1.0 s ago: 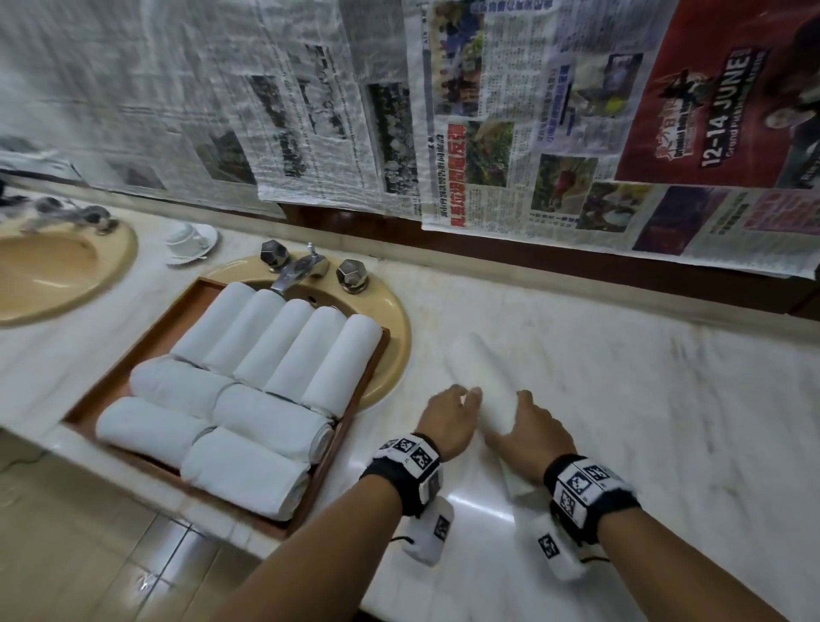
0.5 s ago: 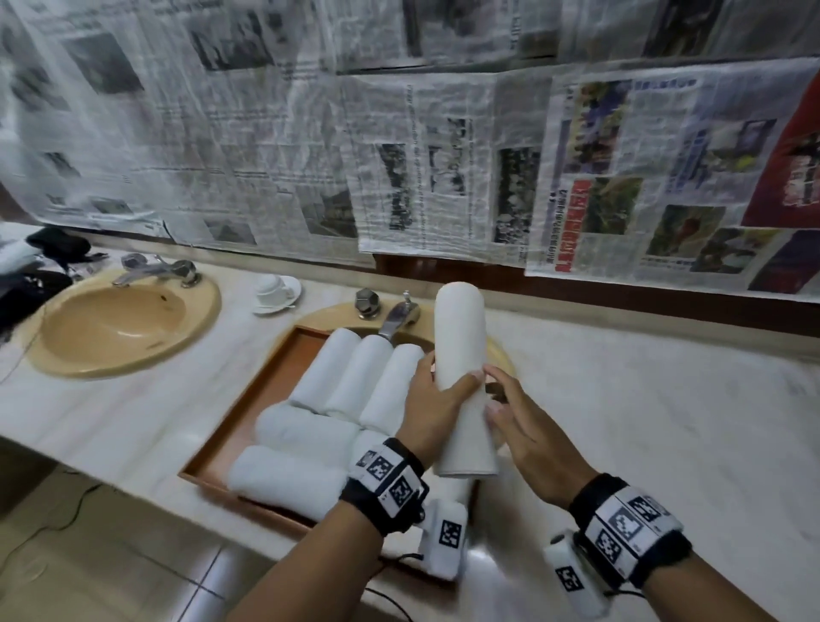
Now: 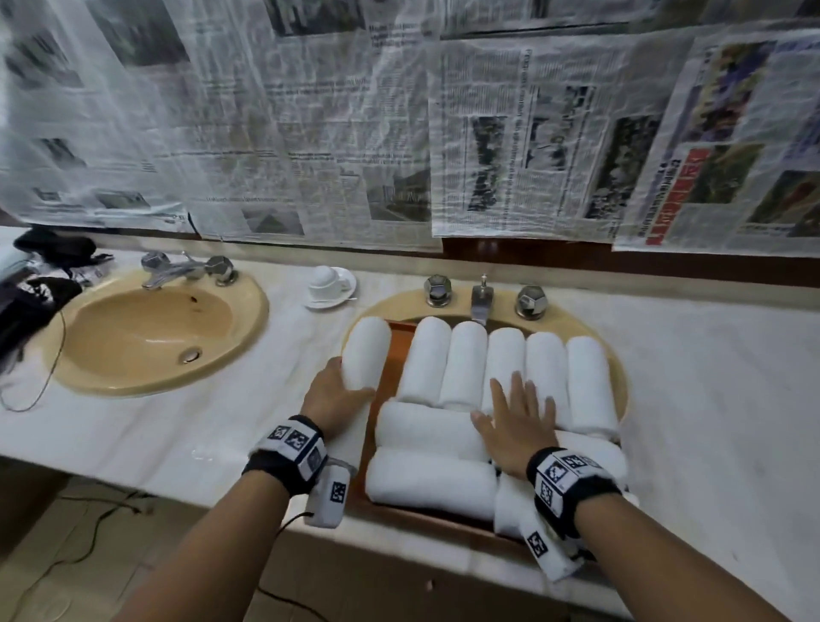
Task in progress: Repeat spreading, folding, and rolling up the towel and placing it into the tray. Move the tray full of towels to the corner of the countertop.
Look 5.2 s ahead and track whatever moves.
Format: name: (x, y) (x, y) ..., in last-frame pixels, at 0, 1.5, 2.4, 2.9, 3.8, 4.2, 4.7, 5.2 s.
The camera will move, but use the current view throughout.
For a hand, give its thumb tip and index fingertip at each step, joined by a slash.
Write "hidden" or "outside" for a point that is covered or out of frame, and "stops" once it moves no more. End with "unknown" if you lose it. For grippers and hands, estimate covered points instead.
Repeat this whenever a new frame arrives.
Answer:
wooden tray of rolled towels: (484, 430) (492, 449) outside outside outside outside outside outside
long off-white rolled towel: (359, 385) outside stops
left hand: (378, 389)/(346, 363) (367, 372)/(363, 395) (798, 394)/(750, 408) (805, 390)/(775, 408) outside/(785, 368) outside/(807, 322) outside outside
right hand: (477, 408)/(495, 378) (609, 415)/(628, 437) outside outside outside outside outside outside

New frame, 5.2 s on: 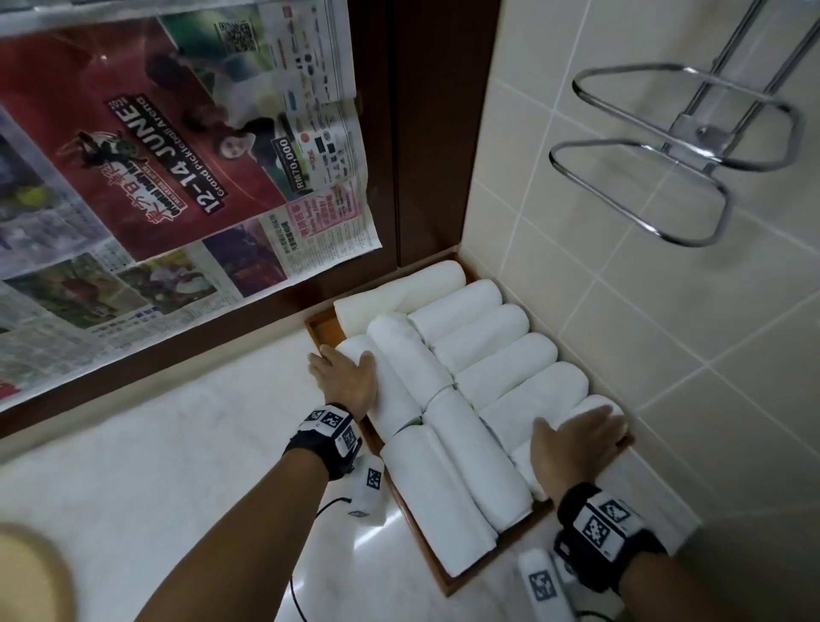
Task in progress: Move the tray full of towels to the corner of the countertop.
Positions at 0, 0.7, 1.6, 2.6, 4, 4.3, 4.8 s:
long off-white rolled towel: (400, 295) (421, 274) (412, 280) stops
white rolled towel: (382, 385) (382, 385) (373, 366) (367, 371) (356, 345) stops
white rolled towel: (438, 498) (438, 498) (438, 498) (426, 452) (415, 458) (415, 458) (413, 446)
left hand: (364, 351)/(321, 348) (384, 298)/(381, 309) (385, 360)/(339, 333) (489, 507)/(430, 426) (365, 343)/(323, 340) (359, 333)/(317, 328) (461, 503)/(410, 416)
right hand: (544, 418)/(610, 411) (450, 323)/(441, 294) (439, 352)/(450, 313) (518, 401)/(559, 386) (450, 362)/(468, 327) (446, 357)/(461, 324) (480, 418)/(484, 382)

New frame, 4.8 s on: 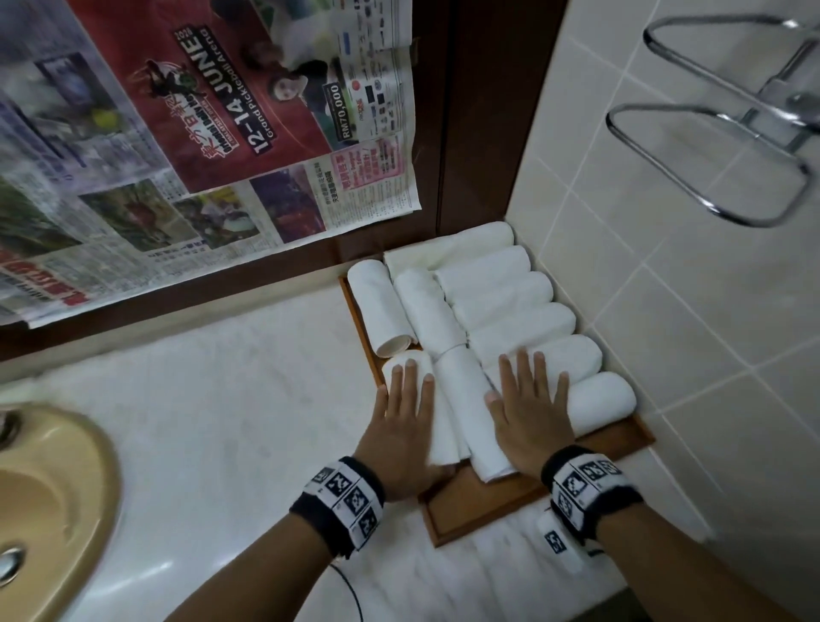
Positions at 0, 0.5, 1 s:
white rolled towel: (425, 408) (424, 392) (427, 391)
left hand: (463, 466)/(426, 377) (429, 350)/(380, 322) (409, 334)/(376, 318)
right hand: (495, 391)/(505, 357) (543, 391)/(585, 372) (543, 383)/(593, 381)

